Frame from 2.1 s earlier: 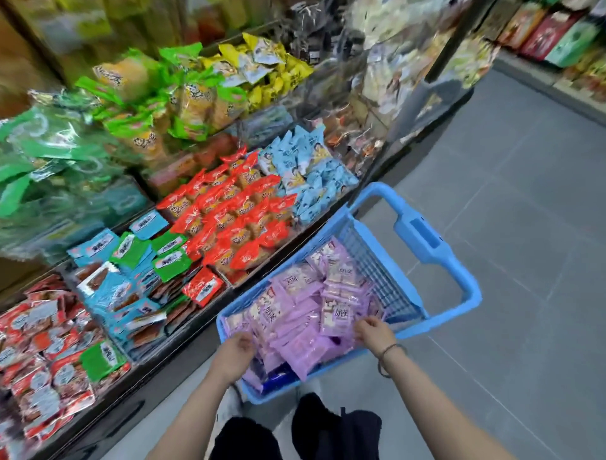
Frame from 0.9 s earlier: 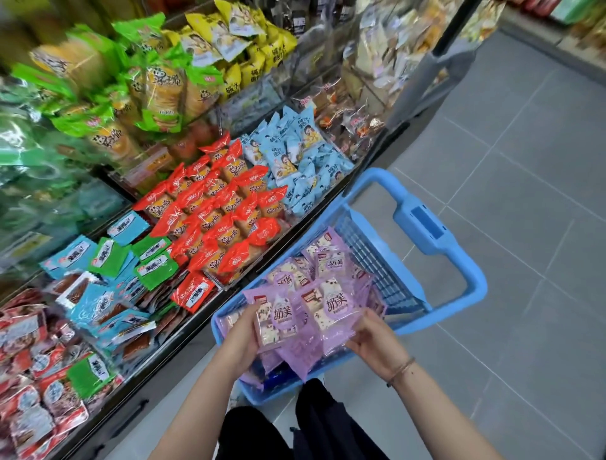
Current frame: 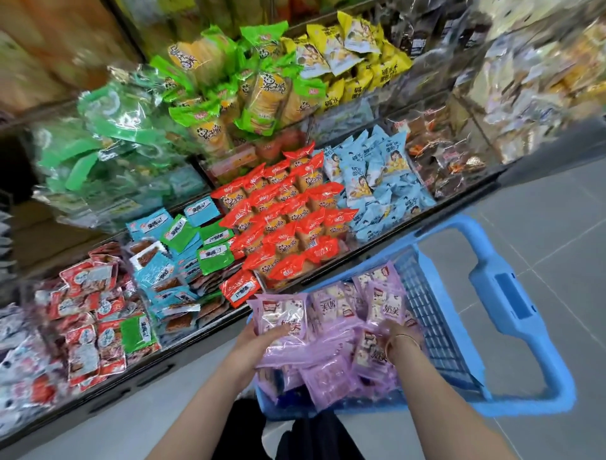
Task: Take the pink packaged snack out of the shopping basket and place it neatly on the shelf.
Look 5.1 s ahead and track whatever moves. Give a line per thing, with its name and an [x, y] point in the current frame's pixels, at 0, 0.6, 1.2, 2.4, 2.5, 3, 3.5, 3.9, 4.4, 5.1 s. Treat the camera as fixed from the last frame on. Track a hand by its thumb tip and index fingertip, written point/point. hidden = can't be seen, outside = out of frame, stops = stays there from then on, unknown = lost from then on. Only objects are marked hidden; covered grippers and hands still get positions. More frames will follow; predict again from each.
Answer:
pink snack packet: [282, 323] hidden hidden hidden hidden hidden hidden hidden hidden outside
pink snack packet: [368, 316] [336, 329] [311, 340] outside outside outside outside outside outside outside
pink snack packet: [373, 353] [373, 353] [378, 351] [155, 389] [101, 394] outside outside outside outside outside
left hand: [296, 328]/[275, 310] [317, 311]/[297, 321] [321, 344]/[293, 329] outside/[4, 429] outside outside outside outside outside outside

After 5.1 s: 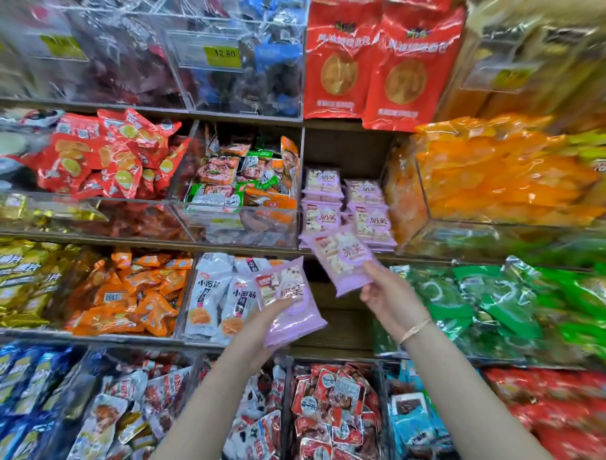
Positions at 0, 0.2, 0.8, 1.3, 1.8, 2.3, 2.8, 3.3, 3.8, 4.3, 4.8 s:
pink snack packet: hidden hidden hidden hidden [294, 307] [265, 291] [262, 288] [293, 287] [360, 220] [364, 178] [360, 177]
pink snack packet: [287, 302] [271, 294] [253, 286] [288, 290] [326, 276] [335, 175] [324, 173] stops
pink snack packet: [342, 257] [366, 201] [364, 184] [365, 181] [365, 181] [365, 181] [365, 181] [365, 181] [365, 181] hidden hidden
left hand: [299, 299]/[285, 298] [286, 300]/[278, 296] [260, 289]/[261, 288] [298, 291]/[274, 283] [293, 278]/[285, 281] [258, 288]/[272, 287] [254, 281]/[268, 281] [283, 275]/[298, 280] [262, 290]/[251, 284] [262, 293]/[253, 291] [268, 293]/[256, 280]
right hand: [360, 265]/[357, 267] [376, 211]/[375, 210] [389, 221]/[380, 202] [316, 279]/[324, 274] [347, 285]/[341, 292] [350, 180]/[342, 183] [335, 180]/[344, 179] [305, 300]/[314, 314] [366, 232]/[361, 236] [373, 187]/[377, 187] [372, 194]/[369, 194]

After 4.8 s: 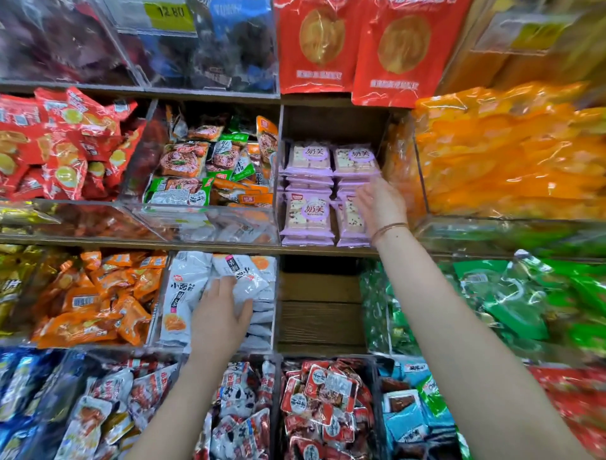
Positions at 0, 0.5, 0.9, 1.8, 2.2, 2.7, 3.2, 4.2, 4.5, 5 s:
left hand: [249, 298]/[237, 283] outside outside outside outside outside outside outside outside outside
right hand: [366, 185]/[362, 184] outside outside outside outside outside outside outside outside outside

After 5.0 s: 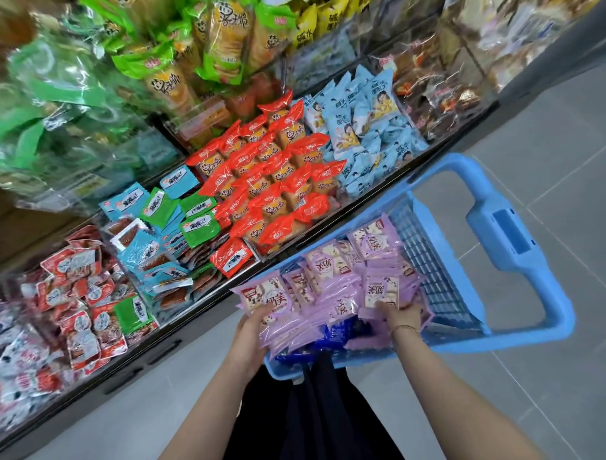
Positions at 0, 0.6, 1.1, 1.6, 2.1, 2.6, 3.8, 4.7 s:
pink snack packet: [268, 304] [290, 291] [308, 317] hidden hidden hidden hidden hidden
pink snack packet: [381, 292] [376, 321] [345, 314] [285, 306] [239, 338] [253, 320] [133, 356] outside
pink snack packet: [329, 264] [329, 264] [329, 264] [333, 265] [329, 269] [362, 278] [294, 301] outside
left hand: [274, 306]/[276, 304] [302, 295]/[288, 284] [320, 297]/[322, 296] [290, 319]/[287, 307] [240, 345]/[240, 337] [256, 326]/[259, 319] [123, 368]/[133, 358] outside
right hand: [377, 304]/[399, 303] [395, 309]/[391, 311] [345, 288]/[346, 287] [348, 264]/[356, 264] [330, 279]/[341, 283] [362, 272]/[365, 278] [291, 296]/[293, 292] outside

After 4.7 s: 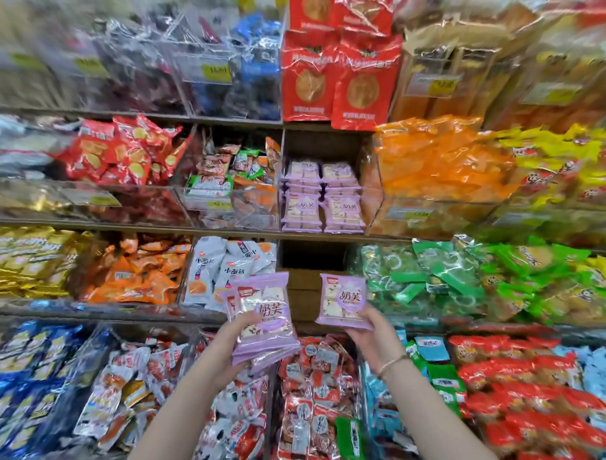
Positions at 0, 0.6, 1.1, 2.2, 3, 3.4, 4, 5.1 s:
pink snack packet: hidden hidden hidden hidden hidden hidden [290, 284] [256, 264]
pink snack packet: hidden hidden hidden hidden [266, 260] [269, 256] [289, 253] [307, 164]
pink snack packet: [262, 312] [255, 262] [260, 264] [288, 260] [345, 205] [344, 199] stops
pink snack packet: [343, 301] [307, 195] stops
left hand: [266, 321]/[263, 312] [256, 258]/[258, 259] [261, 257]/[262, 259] [277, 238]/[286, 249] [262, 263]/[270, 253] [267, 260]/[276, 250] [290, 259]/[286, 251] [250, 263]/[249, 251]
right hand: [354, 310]/[343, 301] [320, 192]/[321, 194] [320, 178]/[330, 170] [289, 266]/[295, 274] [346, 207]/[345, 209] [341, 212]/[341, 218] [304, 256]/[300, 262] [314, 162]/[325, 168]

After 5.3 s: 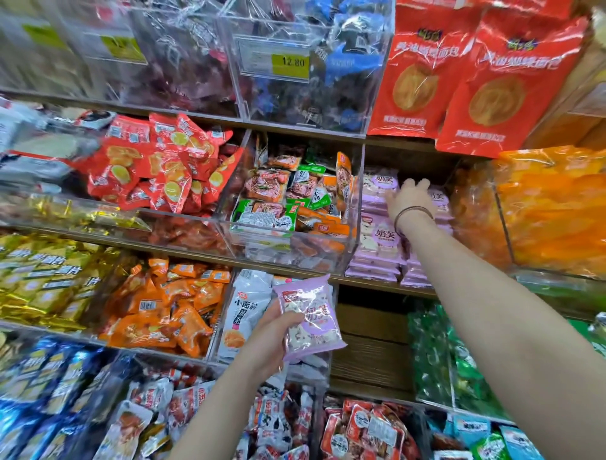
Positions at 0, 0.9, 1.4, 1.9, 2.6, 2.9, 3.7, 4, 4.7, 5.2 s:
pink snack packet: [310, 317] [429, 245] [428, 194] [423, 193] [423, 193] [423, 193] hidden hidden hidden hidden
left hand: [305, 317]/[306, 299] [347, 217]/[331, 226] [343, 218]/[328, 234] [341, 217]/[327, 226] outside outside outside outside outside outside
right hand: [390, 189]/[409, 187] [445, 255]/[440, 257] [441, 195]/[432, 202] [440, 219]/[429, 218] outside outside outside outside outside outside

